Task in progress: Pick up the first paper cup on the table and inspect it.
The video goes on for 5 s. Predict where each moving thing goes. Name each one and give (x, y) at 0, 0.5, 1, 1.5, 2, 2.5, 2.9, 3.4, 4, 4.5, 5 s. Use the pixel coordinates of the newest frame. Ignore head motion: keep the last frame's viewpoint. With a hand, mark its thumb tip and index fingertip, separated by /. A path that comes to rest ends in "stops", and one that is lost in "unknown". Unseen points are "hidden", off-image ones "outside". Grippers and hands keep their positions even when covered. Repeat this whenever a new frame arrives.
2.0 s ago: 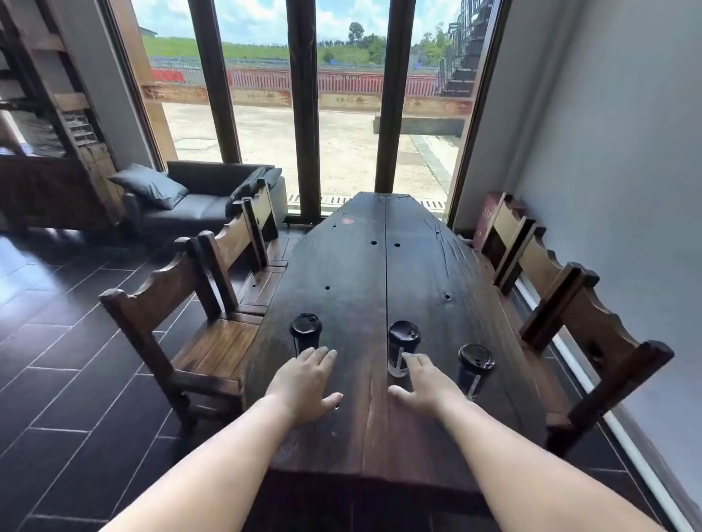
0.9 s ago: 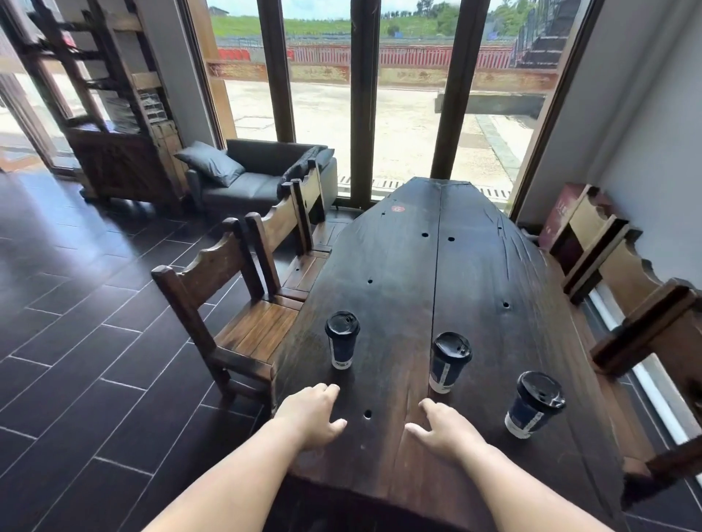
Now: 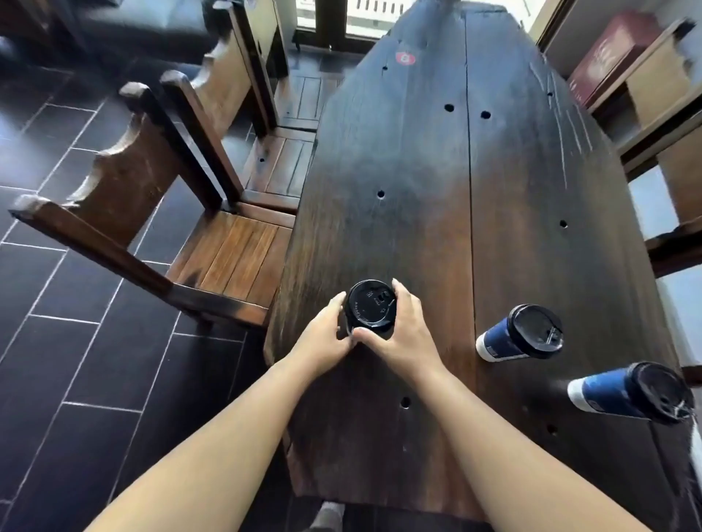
blue and white paper cup with black lid: (370, 308) (382, 316) (425, 335) (544, 371) (560, 376) (553, 378) (513, 372) (430, 344) (399, 344) (391, 356) (391, 359)
left hand: (355, 338)/(354, 299) (374, 329)/(372, 306) (436, 366)/(420, 294) (592, 432)/(523, 318) (615, 443)/(542, 320) (605, 441)/(540, 323) (539, 426)/(500, 326) (427, 385)/(423, 322) (397, 376)/(393, 326) (399, 375)/(388, 330) (400, 373)/(393, 335)
right hand: (356, 331)/(393, 282) (381, 310)/(397, 271) (463, 268)/(440, 246) (633, 257)/(564, 266) (667, 258)/(572, 266) (655, 259)/(565, 265) (587, 311)/(526, 263) (448, 347)/(450, 300) (410, 330)/(408, 310) (371, 318)/(388, 324) (383, 319)/(392, 336)

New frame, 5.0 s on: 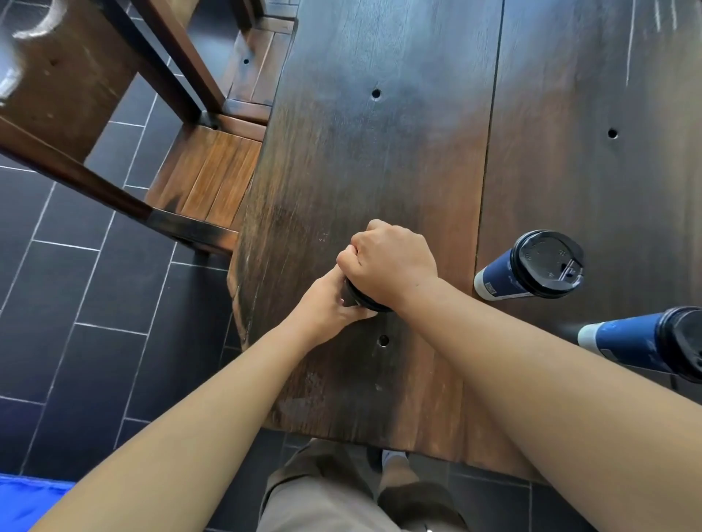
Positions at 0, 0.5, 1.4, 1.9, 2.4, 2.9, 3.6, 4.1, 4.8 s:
blue and white paper cup with black lid: (364, 293) (365, 291) (435, 267) outside hidden (500, 140) (549, 409) (577, 449) (600, 434)
left hand: (375, 309)/(369, 266) (373, 310)/(368, 265) (457, 296)/(431, 204) unknown
right hand: (353, 244)/(364, 266) (351, 243)/(359, 263) (480, 147)/(454, 106) unknown

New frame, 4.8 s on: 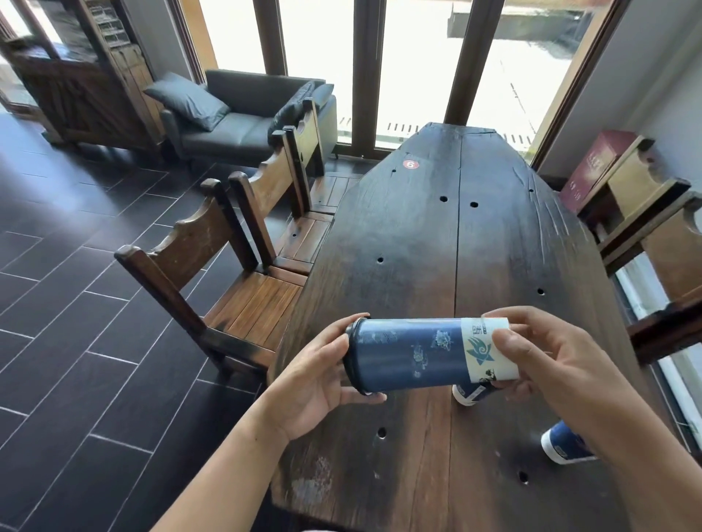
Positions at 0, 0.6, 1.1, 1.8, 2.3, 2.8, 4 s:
left hand: (360, 340)/(373, 319) (361, 331)/(385, 328) (364, 352)/(374, 322) (357, 326)/(377, 320) (364, 331)/(375, 317) (371, 347)/(375, 307) (361, 308)/(374, 284)
right hand: (485, 329)/(481, 326) (493, 345)/(475, 308) (505, 322)/(487, 326) (491, 349)/(477, 305) (491, 333)/(484, 299) (495, 315)/(484, 327) (457, 365)/(449, 327)

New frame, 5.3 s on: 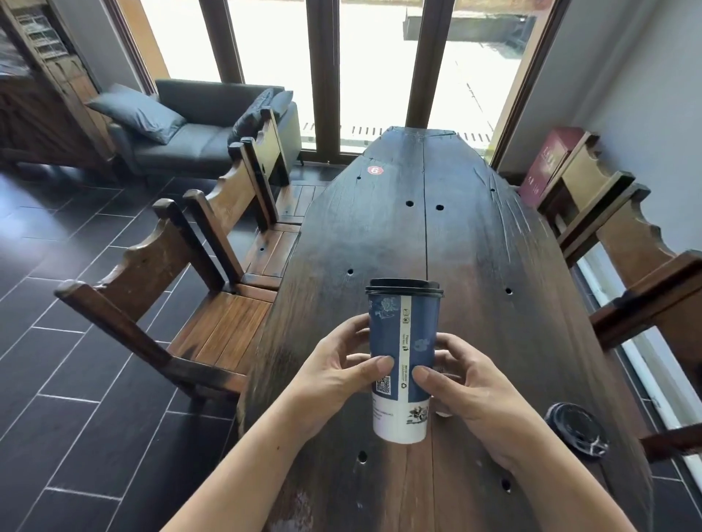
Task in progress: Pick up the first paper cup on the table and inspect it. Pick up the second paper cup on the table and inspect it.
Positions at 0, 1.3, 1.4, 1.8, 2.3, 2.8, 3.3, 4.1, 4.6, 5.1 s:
blue and white paper cup with black lid: (403, 359) (337, 331) stops
blue and white paper cup with black lid: (442, 407) (442, 407) (442, 407) (442, 407) (442, 407) (442, 407) (442, 407) (455, 385) (465, 373) (473, 337)
left hand: (393, 361)/(386, 320) (330, 356)/(331, 325) (330, 356)/(331, 327) (325, 365)/(327, 337) (307, 386)/(304, 361) (331, 398)/(322, 370) (417, 392)/(410, 368) (456, 406)/(444, 374) (474, 377)/(448, 326) (473, 394)/(435, 288)
right hand: (415, 374)/(409, 341) (339, 357)/(351, 332) (338, 359)/(351, 335) (346, 374)/(360, 355) (364, 388)/(378, 376) (378, 402)/(391, 386) (453, 408)/(454, 386) (456, 397)/(465, 350) (481, 322)/(471, 300) (489, 249)/(477, 264)

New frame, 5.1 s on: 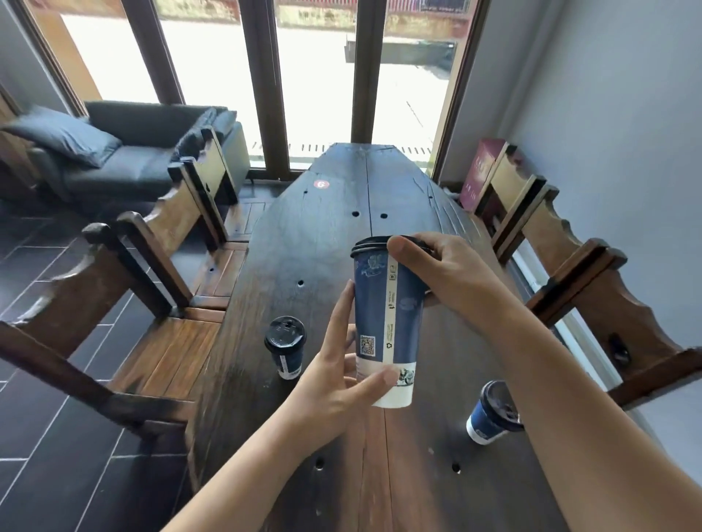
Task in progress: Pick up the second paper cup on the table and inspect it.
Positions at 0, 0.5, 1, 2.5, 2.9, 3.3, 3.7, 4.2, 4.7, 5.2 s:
blue and white paper cup with black lid: (388, 320) (369, 320) (370, 323) (357, 408) (348, 419) (346, 426) (342, 430) (342, 433) (353, 421) (364, 390)
left hand: (390, 371)/(351, 280) (374, 378)/(331, 278) (376, 378)/(336, 280) (359, 444)/(355, 395) (356, 448)/(348, 402) (351, 448)/(346, 406) (351, 447)/(346, 417) (351, 449)/(346, 416) (356, 452)/(357, 410) (373, 398)/(363, 371)
right hand: (389, 239)/(391, 256) (370, 230)/(374, 256) (373, 236)/(374, 260) (353, 401)/(367, 366) (334, 391)/(342, 390) (327, 388)/(344, 399) (333, 388)/(343, 405) (333, 388)/(341, 404) (338, 372)/(346, 386) (360, 331)/(354, 324)

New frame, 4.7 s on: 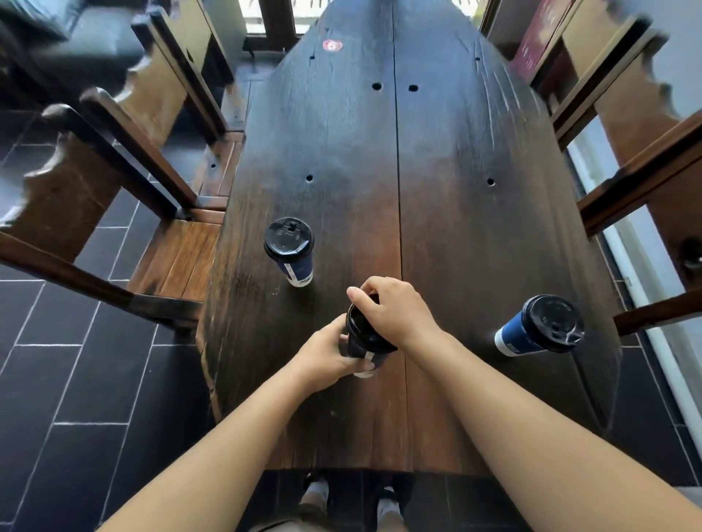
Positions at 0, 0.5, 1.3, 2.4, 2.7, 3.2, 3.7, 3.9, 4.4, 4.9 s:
blue and white paper cup with black lid: (369, 337) (381, 315) (362, 295) (359, 330) (357, 330) (349, 330) (335, 328) (336, 324) (359, 317) (349, 321)
left hand: (371, 369)/(373, 324) (391, 325)/(380, 288) (364, 299)/(361, 270) (270, 297)/(325, 310) (271, 337)/(292, 293) (261, 351)/(284, 299) (252, 335)/(289, 304) (263, 331)/(276, 290) (284, 349)/(292, 282) (267, 320)/(303, 292)
right hand: (349, 286)/(360, 300) (376, 238)/(369, 228) (417, 260)/(385, 280) (407, 268)/(410, 308) (411, 262)/(415, 296) (412, 287)/(404, 286) (396, 308)/(387, 266) (404, 302)/(396, 265) (419, 285)/(414, 285) (413, 333)/(405, 272)

